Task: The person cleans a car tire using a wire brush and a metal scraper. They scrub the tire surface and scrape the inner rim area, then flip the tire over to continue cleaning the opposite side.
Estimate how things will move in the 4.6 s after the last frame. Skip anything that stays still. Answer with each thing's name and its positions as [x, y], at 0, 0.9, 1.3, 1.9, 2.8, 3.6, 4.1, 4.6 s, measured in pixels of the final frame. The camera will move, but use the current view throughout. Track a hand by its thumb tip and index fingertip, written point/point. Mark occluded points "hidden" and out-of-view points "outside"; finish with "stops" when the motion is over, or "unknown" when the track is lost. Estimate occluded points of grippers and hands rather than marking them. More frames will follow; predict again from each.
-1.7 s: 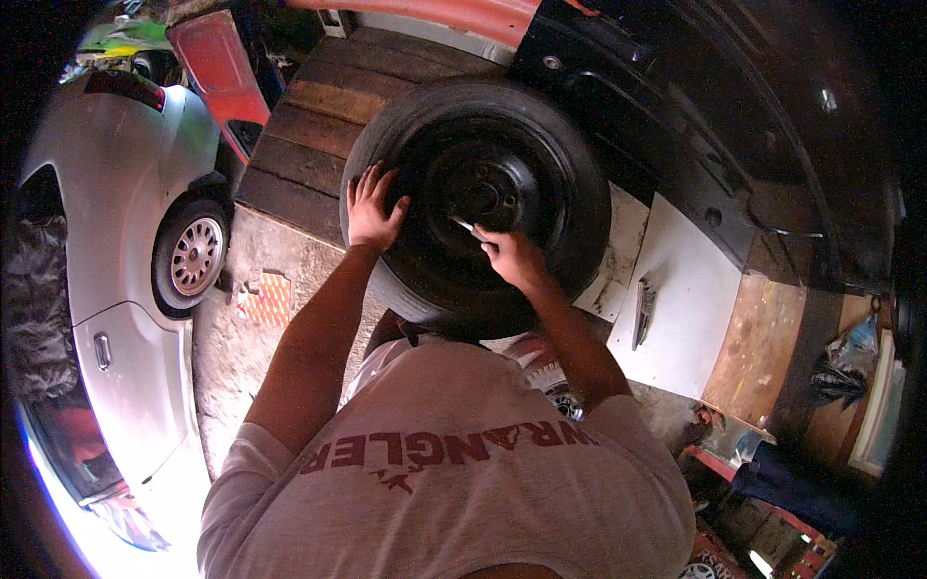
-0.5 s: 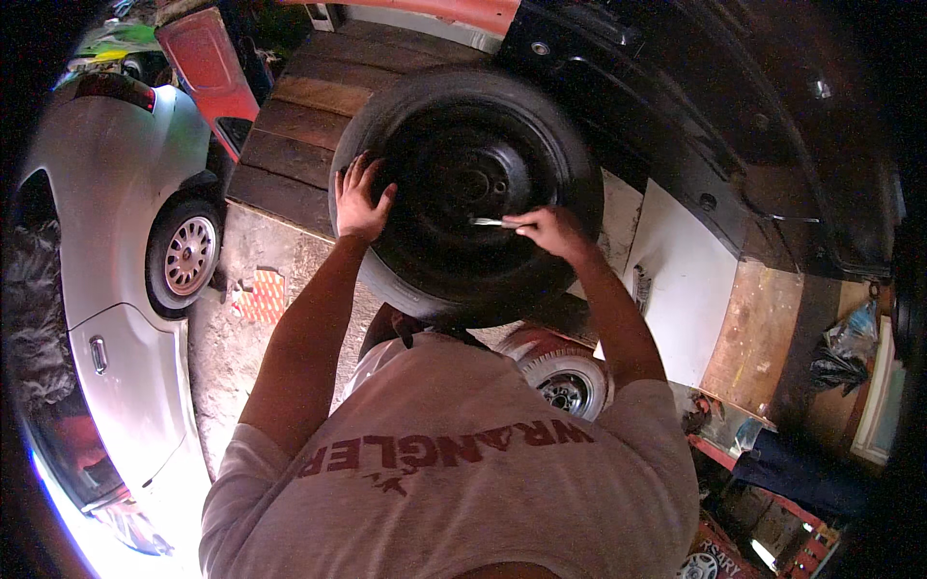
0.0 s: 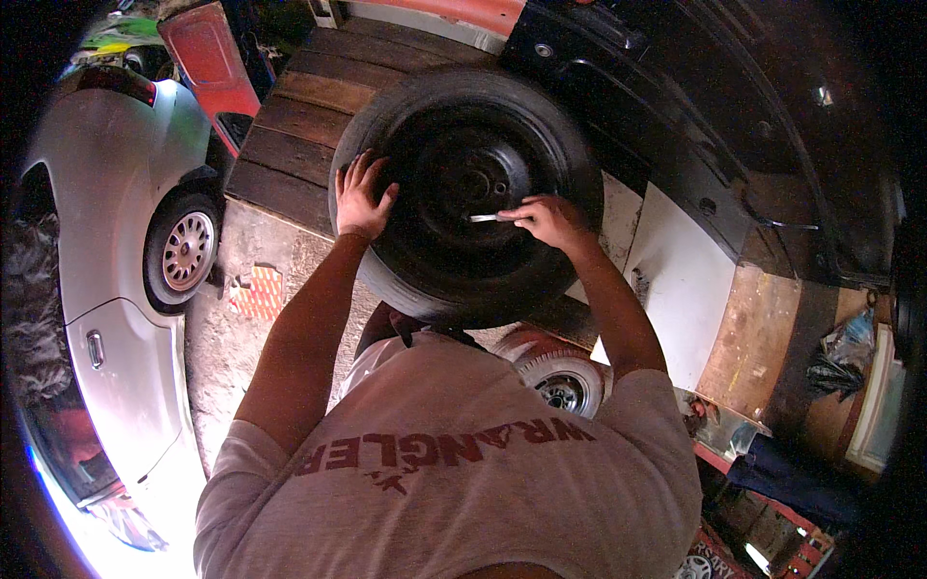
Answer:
small wire brush with black handle: [497, 217] [528, 218] [499, 229] [496, 234] [504, 224] [475, 224] [496, 230] [526, 204]
right hand: [518, 222]/[502, 212] [531, 225]/[533, 214] [501, 234]/[506, 224] [499, 240]/[506, 230] [508, 240]/[512, 229] [485, 235]/[484, 221] [513, 241]/[501, 228] [529, 214]/[533, 206]

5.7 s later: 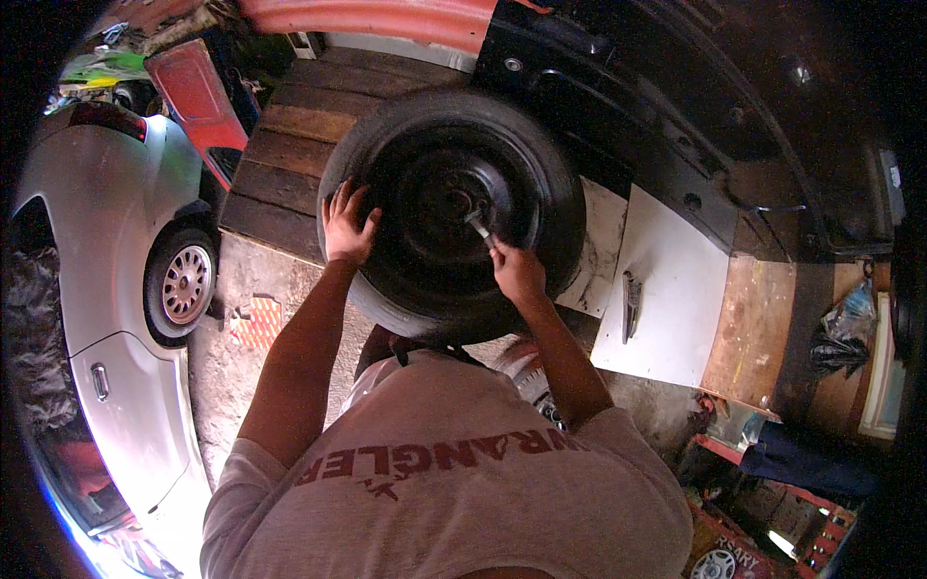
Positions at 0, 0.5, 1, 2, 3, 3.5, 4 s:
small wire brush with black handle: [485, 234] [478, 248] [498, 239] [512, 256] [451, 247] [449, 254] [516, 252]
left hand: [380, 209]/[364, 185] [382, 210]/[365, 185] [381, 208]/[368, 184] [399, 238]/[399, 214] [402, 234]/[391, 225] [408, 241]/[391, 235] [397, 245]/[395, 219]
right hand: [492, 251]/[494, 239] [485, 258]/[489, 244] [498, 261]/[516, 250] [502, 279]/[522, 274] [456, 271]/[467, 262] [456, 281]/[466, 272] [508, 273]/[525, 268]

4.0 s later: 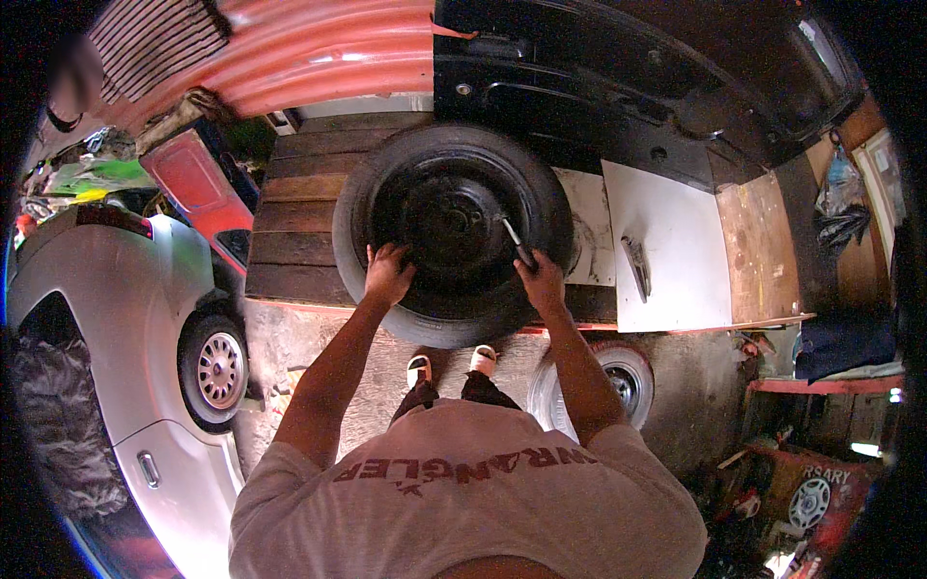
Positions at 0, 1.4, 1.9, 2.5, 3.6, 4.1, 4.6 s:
black tire on black steel rim: [453, 232] [460, 226] [460, 226] [456, 231] [451, 227] [455, 228] [458, 256]
small wire brush with black handle: [517, 243] [619, 277] [631, 272] stops
left hand: [413, 268]/[405, 246] [578, 275]/[575, 253] [585, 275]/[585, 250] [412, 265]/[391, 239] [348, 296]/[379, 289] [354, 302]/[379, 285] [340, 324]/[373, 311]
right hand: [516, 264]/[529, 257] [619, 297]/[628, 289] [617, 283]/[628, 271] [539, 254]/[566, 239] [546, 302]/[518, 290] [556, 297]/[529, 279] [565, 325]/[542, 305]

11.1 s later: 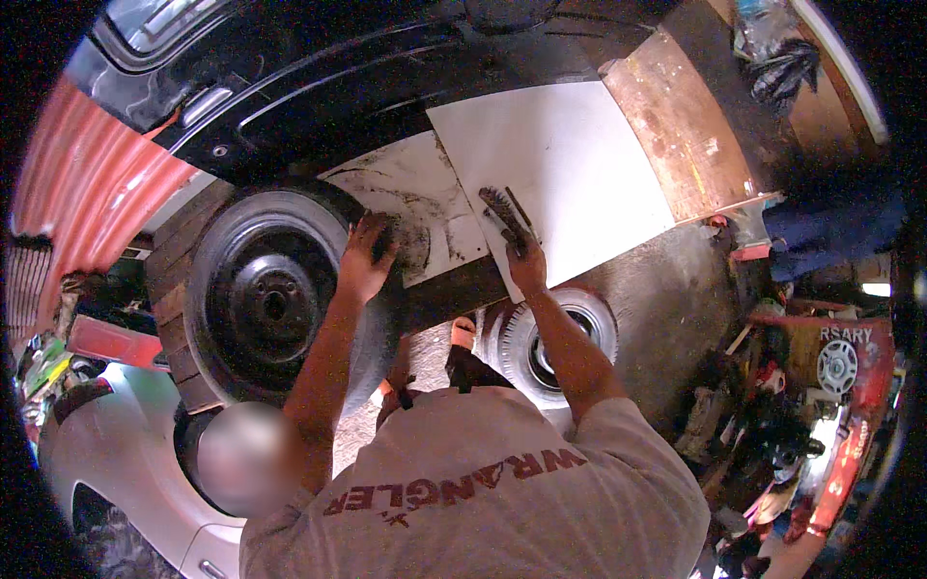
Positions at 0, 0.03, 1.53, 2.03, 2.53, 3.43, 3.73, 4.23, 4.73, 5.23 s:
small wire brush with black handle: [505, 234] [505, 228] [304, 278] [293, 276] [273, 280] [299, 280] [286, 275] [291, 278] stops
left hand: [391, 242]/[382, 220] [396, 238]/[387, 217] [245, 339]/[223, 324] stops
right hand: [506, 243]/[514, 228] [509, 240]/[517, 227] [327, 273]/[322, 257] [317, 274]/[314, 260] [293, 277]/[293, 263] [320, 281]/[321, 267] [305, 273]/[305, 259] [311, 277]/[312, 261] [313, 283]/[313, 266] [315, 274]/[315, 256]

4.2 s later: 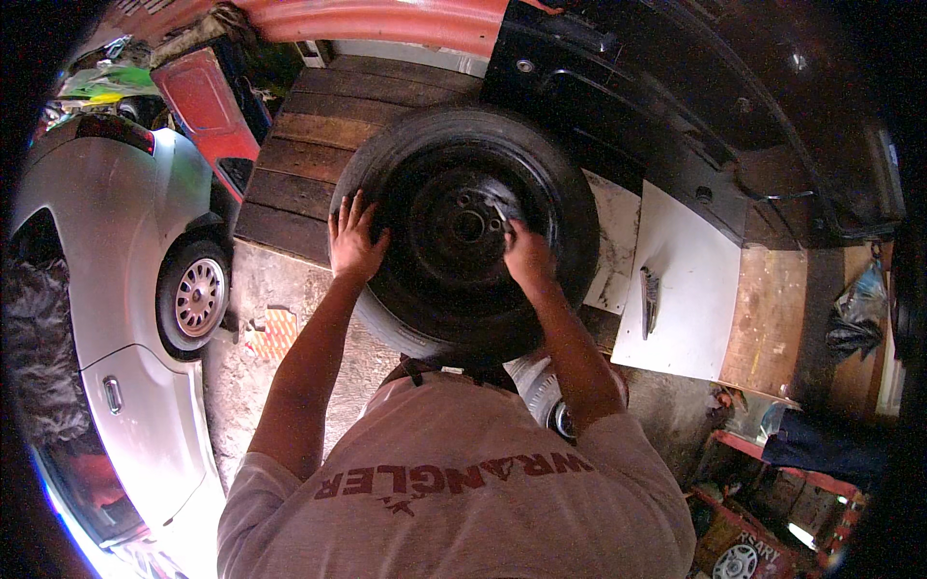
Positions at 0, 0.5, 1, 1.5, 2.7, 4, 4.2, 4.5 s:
small wire brush with black handle: [507, 226] [501, 230] [508, 227] [494, 227] [493, 210] [473, 266] [457, 247] [482, 270]
right hand: [508, 235]/[513, 222] [502, 241]/[508, 226] [511, 236]/[517, 221] [498, 240]/[501, 224] [494, 221]/[495, 205] [483, 282]/[474, 262] [466, 262]/[458, 242] [492, 288]/[484, 268]

